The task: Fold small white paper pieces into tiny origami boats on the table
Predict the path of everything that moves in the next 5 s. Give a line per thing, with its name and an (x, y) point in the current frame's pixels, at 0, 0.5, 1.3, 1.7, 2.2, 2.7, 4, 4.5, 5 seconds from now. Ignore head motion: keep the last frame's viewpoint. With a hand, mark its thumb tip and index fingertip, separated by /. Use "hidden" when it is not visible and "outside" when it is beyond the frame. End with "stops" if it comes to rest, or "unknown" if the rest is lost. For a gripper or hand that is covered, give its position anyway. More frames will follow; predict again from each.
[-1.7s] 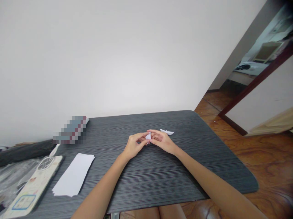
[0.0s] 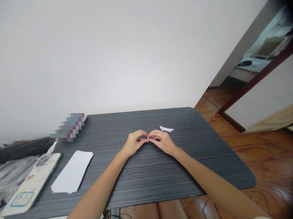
right hand: (150, 140)/(148, 139) (151, 142)/(149, 141) (152, 142)/(150, 143) (153, 140)/(150, 143) (151, 140)/(151, 140) (151, 137)/(150, 133) (151, 139)/(150, 137) stops

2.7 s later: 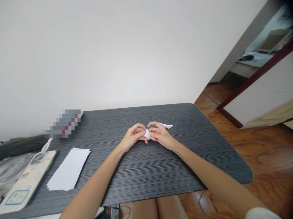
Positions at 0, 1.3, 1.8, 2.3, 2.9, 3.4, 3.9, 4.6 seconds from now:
left hand: (146, 132)/(145, 130) (148, 137)/(148, 134) (146, 137)/(148, 133) (147, 137)/(149, 137) (145, 139)/(148, 139) (146, 139)/(150, 134) (148, 138)/(151, 135) (146, 134)/(149, 133)
right hand: (149, 134)/(148, 129) (148, 136)/(148, 134) (149, 135)/(149, 133) (150, 135)/(148, 135) (151, 139)/(149, 140) (151, 138)/(150, 138) (151, 138)/(149, 140) (148, 141)/(145, 139)

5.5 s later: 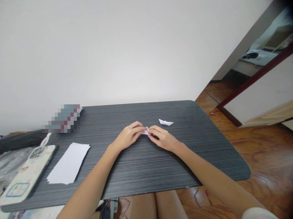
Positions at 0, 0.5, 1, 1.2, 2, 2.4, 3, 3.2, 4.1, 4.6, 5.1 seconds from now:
left hand: (143, 132)/(148, 130) (143, 134)/(148, 136) (143, 134)/(148, 136) (143, 133)/(147, 134) (146, 137)/(148, 140) (146, 136)/(148, 137) (149, 131)/(146, 131) (150, 132)/(146, 131) (147, 131)/(147, 127) (148, 133)/(149, 131) (147, 128)/(151, 129)
right hand: (150, 136)/(147, 136) (151, 137)/(148, 138) (150, 135)/(147, 132) (151, 134)/(150, 136) (151, 137)/(149, 137) (151, 137)/(149, 137) (150, 134)/(148, 134) (151, 133)/(148, 130) (149, 131)/(146, 129) (148, 135)/(148, 133) (152, 132)/(151, 132)

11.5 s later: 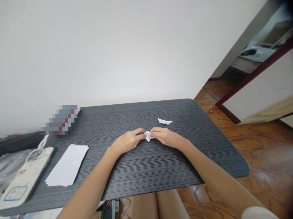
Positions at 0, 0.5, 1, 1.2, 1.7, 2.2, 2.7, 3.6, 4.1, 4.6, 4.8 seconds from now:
small folded white paper: (147, 136) (147, 136) (148, 137) (149, 137) (149, 137) (149, 137) (148, 134) (148, 128) (148, 132) (146, 136) (149, 130)
left hand: (142, 138)/(147, 138) (147, 139)/(147, 137) (149, 136)/(148, 138) (149, 137)/(148, 138) (150, 136)/(148, 137) (150, 136)/(149, 136) (147, 136)/(151, 133) (142, 135)/(150, 132) (143, 128)/(146, 121) (146, 133)/(148, 133) (146, 133)/(148, 127)
right hand: (153, 137)/(149, 139) (152, 137)/(149, 139) (152, 137)/(149, 140) (152, 137)/(150, 140) (152, 136)/(150, 140) (152, 136)/(150, 139) (153, 134)/(151, 135) (154, 131)/(152, 132) (155, 134)/(150, 136) (153, 136)/(150, 139) (155, 131)/(151, 133)

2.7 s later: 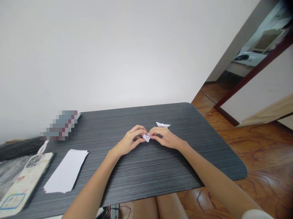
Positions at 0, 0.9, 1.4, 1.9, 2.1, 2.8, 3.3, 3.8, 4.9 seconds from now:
small folded white paper: (146, 137) (146, 132) (147, 136) (145, 140) (147, 134) (147, 136) (147, 137) (145, 142) (144, 147)
left hand: (146, 139)/(149, 137) (141, 139)/(149, 136) (142, 132)/(144, 125) (145, 137)/(147, 137) (145, 137)/(147, 131) (143, 137)/(145, 138) (148, 141)/(149, 136) (149, 141)/(150, 140) (149, 145)/(150, 141)
right hand: (152, 137)/(150, 139) (153, 134)/(150, 136) (153, 138)/(148, 139) (152, 140)/(149, 143) (154, 135)/(150, 137) (154, 136)/(150, 137) (152, 137)/(150, 139) (150, 142)/(149, 144) (151, 145)/(149, 147)

